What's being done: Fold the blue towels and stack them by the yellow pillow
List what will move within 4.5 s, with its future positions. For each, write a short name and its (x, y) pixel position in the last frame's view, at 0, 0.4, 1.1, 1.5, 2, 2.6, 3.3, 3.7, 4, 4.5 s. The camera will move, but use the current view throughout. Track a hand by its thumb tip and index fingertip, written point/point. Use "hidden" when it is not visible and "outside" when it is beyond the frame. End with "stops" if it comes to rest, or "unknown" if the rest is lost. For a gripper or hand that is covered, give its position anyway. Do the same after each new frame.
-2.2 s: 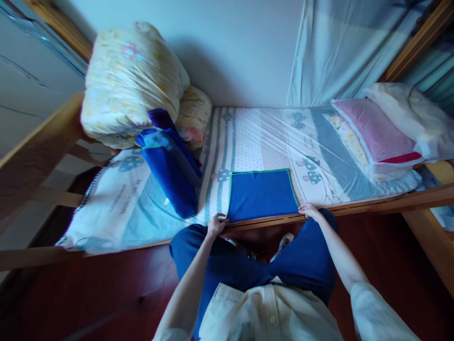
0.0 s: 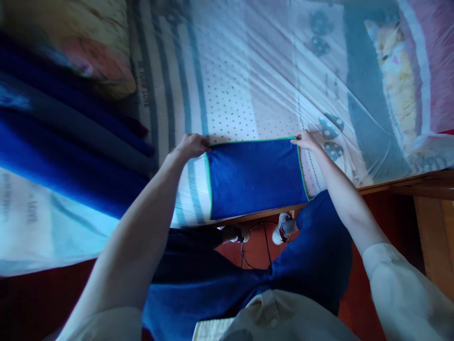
blue towel with green trim: (256, 177) (253, 171) (254, 167) (254, 167) (257, 172) (259, 170) (260, 182) (260, 181) (260, 176) (257, 169)
left hand: (208, 145)/(207, 145) (237, 149)/(230, 136) (240, 173)/(231, 159) (233, 188)/(225, 174) (215, 202)/(211, 193) (215, 201)/(216, 203) (210, 207)/(212, 209) unknown
right hand: (290, 139)/(294, 138) (266, 149)/(266, 135) (269, 167)/(272, 151) (274, 181)/(276, 165) (296, 185)/(297, 174) unknown

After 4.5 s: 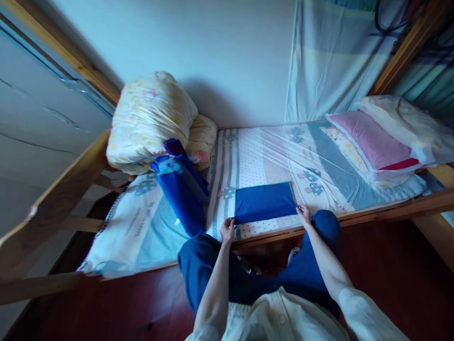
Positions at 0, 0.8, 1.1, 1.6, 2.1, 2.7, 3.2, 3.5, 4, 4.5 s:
blue towel with green trim: (265, 202) (265, 211) stops
left hand: (233, 218)/(233, 218) (231, 229)/(232, 228) (231, 230)/(233, 228) (232, 230)/(232, 231) (231, 229)/(231, 227) (236, 237)/(242, 225) (237, 233)/(242, 226) (237, 236)/(242, 229) (233, 237)/(237, 230) (232, 228)/(233, 225)
right hand: (296, 207)/(296, 206) (298, 214)/(297, 213) (298, 214)/(297, 213) (298, 215)/(297, 215) (298, 213)/(298, 211) (295, 225)/(288, 216) (295, 218)/(289, 216) (296, 218)/(291, 218) (298, 219)/(292, 216) (295, 211)/(294, 210)

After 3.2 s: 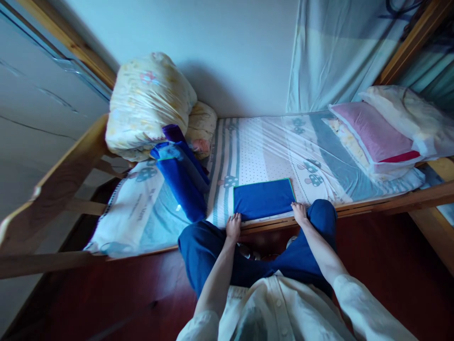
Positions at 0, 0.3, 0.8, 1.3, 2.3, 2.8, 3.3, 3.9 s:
left hand: (237, 220)/(242, 213) (237, 223)/(242, 217) (233, 224)/(237, 217) (232, 215)/(233, 213) (232, 213)/(232, 215) (244, 216)/(242, 209) (239, 216)/(240, 207) (237, 219)/(240, 212)
right hand: (293, 208)/(288, 205) (295, 208)/(290, 207) (296, 208)/(291, 205) (294, 201)/(293, 200) (291, 197)/(292, 201) (291, 205)/(287, 197) stops

